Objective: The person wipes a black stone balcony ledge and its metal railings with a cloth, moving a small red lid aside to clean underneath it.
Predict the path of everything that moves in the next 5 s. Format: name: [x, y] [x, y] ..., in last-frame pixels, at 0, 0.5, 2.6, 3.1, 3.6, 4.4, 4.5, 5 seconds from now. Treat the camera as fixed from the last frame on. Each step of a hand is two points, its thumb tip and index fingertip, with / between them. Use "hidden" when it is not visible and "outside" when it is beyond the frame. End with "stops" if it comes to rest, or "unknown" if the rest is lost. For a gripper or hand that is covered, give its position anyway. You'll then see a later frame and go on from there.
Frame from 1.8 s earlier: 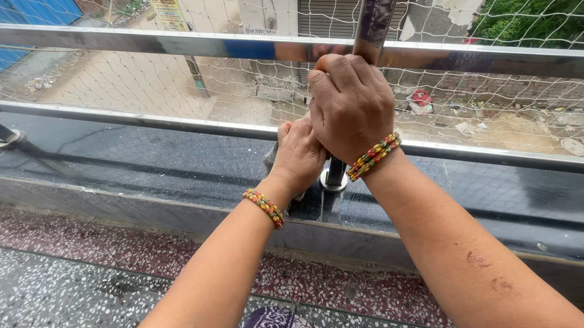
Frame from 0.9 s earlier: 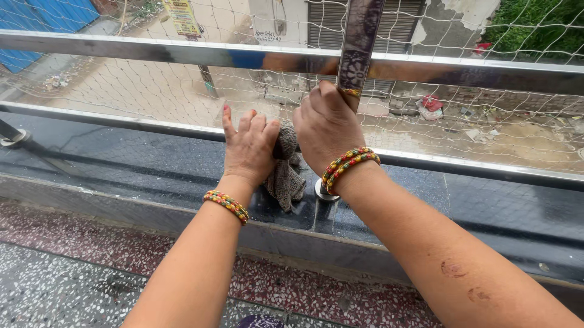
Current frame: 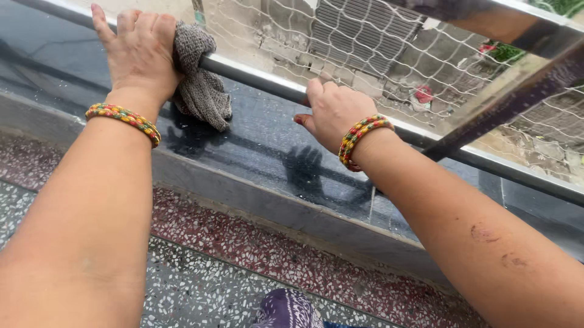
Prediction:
grey knitted cloth: [199, 77] hidden hidden hidden outside [404, 70] outside outside
right hand: [296, 119]/[322, 99] [308, 121]/[330, 104] unknown

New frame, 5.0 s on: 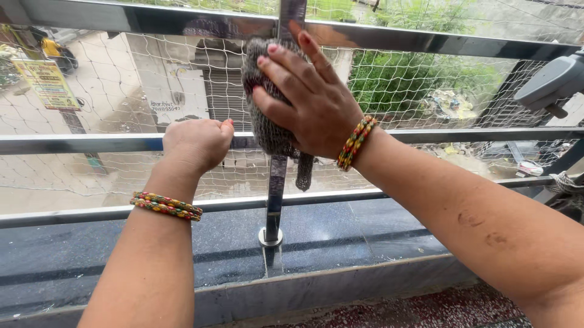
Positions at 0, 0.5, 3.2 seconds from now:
grey knitted cloth: [272, 118] [231, 45] outside
left hand: [228, 122]/[222, 139] [230, 133]/[219, 154] [150, 41]/[138, 61]
right hand: [264, 100]/[258, 93] outside outside

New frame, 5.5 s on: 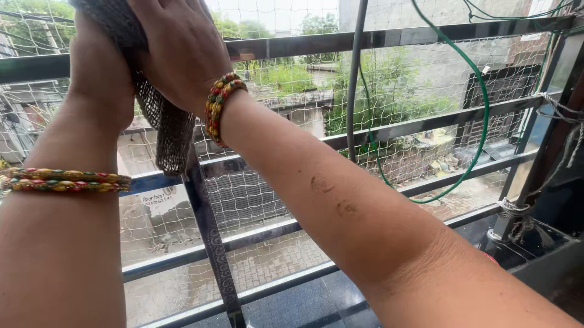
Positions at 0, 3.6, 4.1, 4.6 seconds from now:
grey knitted cloth: hidden [373, 122] [389, 125] [402, 127]
left hand: [90, 2]/outside [349, 119]/[351, 110] [329, 124]/[338, 106] [324, 121]/[331, 104]

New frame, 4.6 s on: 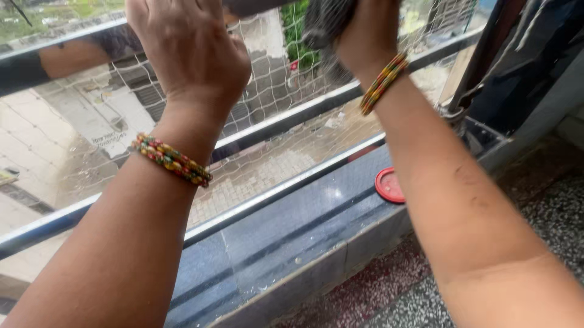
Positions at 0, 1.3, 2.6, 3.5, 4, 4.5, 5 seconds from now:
grey knitted cloth: [327, 27] [335, 194] [142, 304] [351, 198] [352, 190] [297, 275] [305, 250]
left hand: [205, 31]/outside [296, 202]/[279, 199] [306, 203]/[289, 203] [276, 198]/[271, 202] [285, 208]/[274, 192] [283, 209]/[281, 193] [283, 211]/[281, 195]
right hand: [312, 28]/outside [339, 199]/[339, 185] outside [362, 216]/[352, 194] [344, 186]/[350, 167] [265, 235]/[265, 220] [315, 287]/[306, 262]

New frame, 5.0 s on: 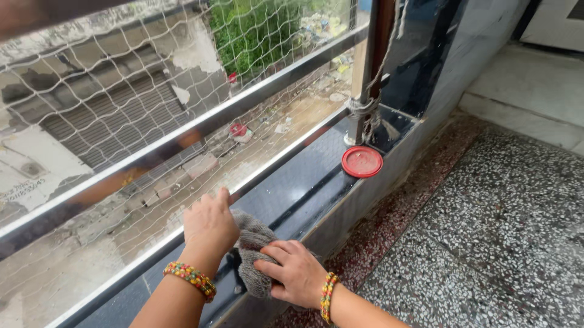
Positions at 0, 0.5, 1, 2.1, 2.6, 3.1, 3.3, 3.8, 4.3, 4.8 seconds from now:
grey knitted cloth: [255, 251] [381, 205] [380, 142] [391, 139] [391, 141] [348, 195] [357, 185] [405, 144] [335, 250] [407, 144]
small round red lid: [362, 161] [362, 161] [362, 161] [358, 170] [311, 175] [300, 176] [300, 177] [299, 182] stops
left hand: [227, 217]/[223, 201] [286, 179]/[266, 166] [309, 141]/[287, 160] [369, 198]/[373, 179] [330, 194]/[324, 178] [319, 195]/[316, 171] [324, 193]/[319, 172] [327, 195]/[321, 177] stops
right hand: [273, 286]/[258, 263] [398, 198]/[409, 184] [366, 158]/[366, 144] [370, 158]/[374, 140] [371, 158]/[375, 141] [336, 215]/[345, 196] [350, 199]/[364, 184] [401, 149]/[416, 144] [322, 252]/[334, 257] [376, 153]/[381, 142]

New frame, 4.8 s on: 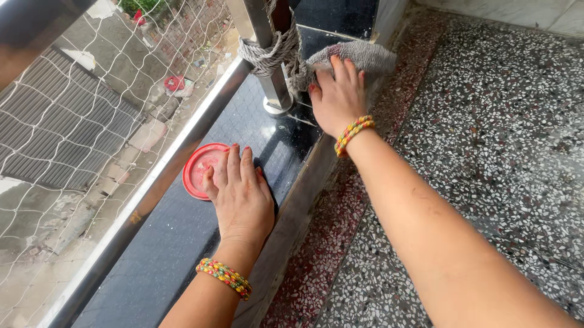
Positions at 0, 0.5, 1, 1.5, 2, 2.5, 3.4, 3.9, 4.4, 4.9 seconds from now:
grey knitted cloth: [354, 62] [337, 77] [280, 135] [246, 98] [289, 129] [347, 56] [296, 176] [352, 78] [371, 78] [297, 221]
small round red lid: [210, 171] [205, 177] [203, 174] [220, 168] [222, 181] [218, 188] [220, 179] [219, 183] [218, 188] [220, 180]
left hand: [259, 172]/[246, 150] [251, 177]/[233, 155] [238, 188]/[216, 166] [250, 184]/[230, 171] [256, 183]/[228, 169] [257, 182]/[236, 165] [256, 170]/[241, 159] [258, 175]/[246, 163] [259, 179]/[248, 167] [255, 172]/[248, 158]
right hand: [316, 86]/[321, 68] [303, 106]/[313, 85] [250, 170]/[236, 147] [224, 120]/[213, 108] [277, 161]/[267, 143] [332, 68]/[333, 54] [283, 200]/[312, 177] [346, 82]/[373, 70] [365, 92]/[374, 100] [288, 218]/[277, 220]

